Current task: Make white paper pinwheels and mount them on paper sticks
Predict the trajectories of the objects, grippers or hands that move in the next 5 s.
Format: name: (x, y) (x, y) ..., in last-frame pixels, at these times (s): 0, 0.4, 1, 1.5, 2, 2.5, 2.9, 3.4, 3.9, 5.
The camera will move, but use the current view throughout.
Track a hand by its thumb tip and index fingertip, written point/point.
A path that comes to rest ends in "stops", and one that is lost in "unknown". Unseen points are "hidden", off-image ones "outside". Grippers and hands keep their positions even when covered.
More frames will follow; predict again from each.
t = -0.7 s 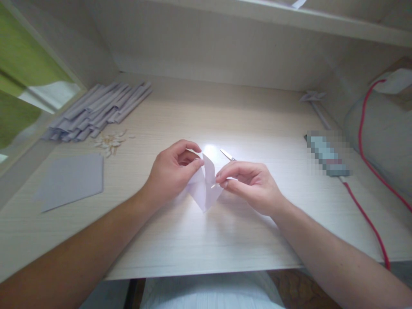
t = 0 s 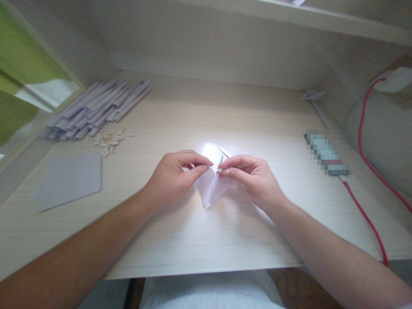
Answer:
white paper pinwheel being folded: (212, 183) (212, 178) (213, 177) (205, 184) (209, 180) (212, 176) stops
left hand: (209, 167)/(215, 169) (208, 169)/(215, 170) (207, 172)/(212, 173) (203, 164)/(204, 150) (201, 163)/(205, 163) (209, 172)/(211, 169) (213, 175)/(212, 169) (216, 177)/(213, 169) (213, 177)/(214, 169) (212, 175)/(212, 169)

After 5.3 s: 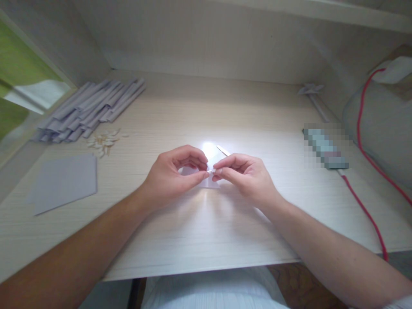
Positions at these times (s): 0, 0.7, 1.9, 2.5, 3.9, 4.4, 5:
left hand: (209, 174)/(209, 167) (208, 174)/(210, 170) (204, 171)/(207, 171) (207, 173)/(208, 167) (207, 174)/(209, 175) stops

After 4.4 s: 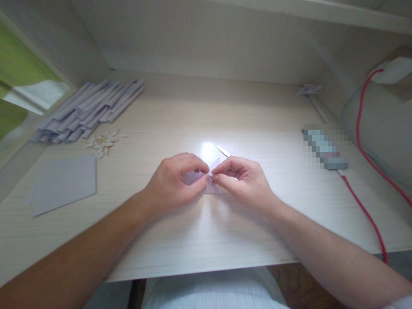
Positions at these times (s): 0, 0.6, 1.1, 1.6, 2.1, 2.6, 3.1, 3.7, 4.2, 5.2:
white paper pinwheel being folded: (210, 179) (210, 178) (205, 178) (198, 169) (198, 168) (202, 178) (204, 170) (206, 173) (207, 170) (206, 182)
left hand: (205, 176)/(210, 177) (205, 175)/(211, 177) (206, 168)/(204, 168) (190, 157)/(187, 137) (189, 152)/(189, 155) (198, 163)/(204, 165) (198, 165)/(209, 169) (201, 170)/(209, 171) (203, 171)/(209, 173) (198, 171)/(204, 174)
right hand: (215, 177)/(212, 176) (212, 178)/(213, 173) (211, 178)/(210, 168) (217, 170)/(218, 160) (218, 169)/(219, 161) (209, 178)/(209, 166) (209, 178)/(214, 174) (212, 176)/(216, 175) stops

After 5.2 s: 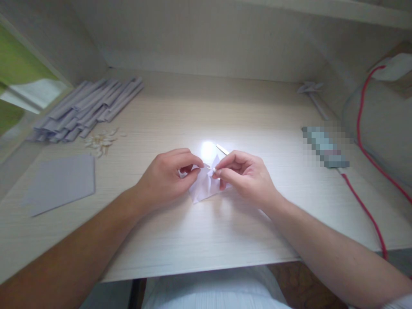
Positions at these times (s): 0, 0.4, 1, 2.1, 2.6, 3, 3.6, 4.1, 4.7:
white paper pinwheel being folded: (205, 181) (202, 177) (203, 174) (204, 171) (205, 170) stops
left hand: (197, 170)/(204, 172) (177, 152)/(175, 158) (189, 162)/(186, 163) (194, 164)/(202, 166) (198, 168)/(205, 167) (203, 170)/(207, 168) (204, 173)/(207, 171) (203, 171)/(209, 169) (204, 173)/(209, 175)
right hand: (217, 174)/(218, 172) (216, 171)/(219, 169) (218, 168)/(219, 166) (213, 172)/(217, 169) (214, 174)/(216, 170) (214, 175)/(215, 172) (215, 174)/(211, 173) stops

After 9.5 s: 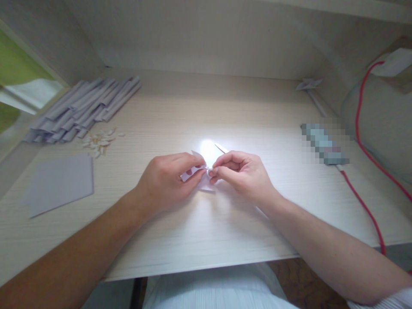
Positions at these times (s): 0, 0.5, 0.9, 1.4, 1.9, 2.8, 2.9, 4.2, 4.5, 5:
white paper pinwheel being folded: (203, 174) (199, 175) (201, 172) (201, 166) (202, 176) (200, 183) (199, 184) (195, 193) (194, 192) (195, 185)
left hand: (201, 170)/(205, 170) (187, 156)/(178, 162) (186, 164)/(184, 166) (189, 158)/(193, 157) (201, 162)/(205, 162) (206, 166)/(204, 172) (207, 167)/(203, 173) (204, 178)/(203, 182) (203, 172)/(200, 173) (187, 146)/(179, 150)
right hand: (213, 171)/(214, 169) (216, 164)/(218, 163) (218, 162)/(221, 160) (219, 159)/(223, 159) (218, 160)/(220, 162) (215, 169)/(215, 167) (214, 170)/(215, 168) (211, 183)/(209, 181) (211, 180)/(212, 176) (215, 168)/(216, 165)

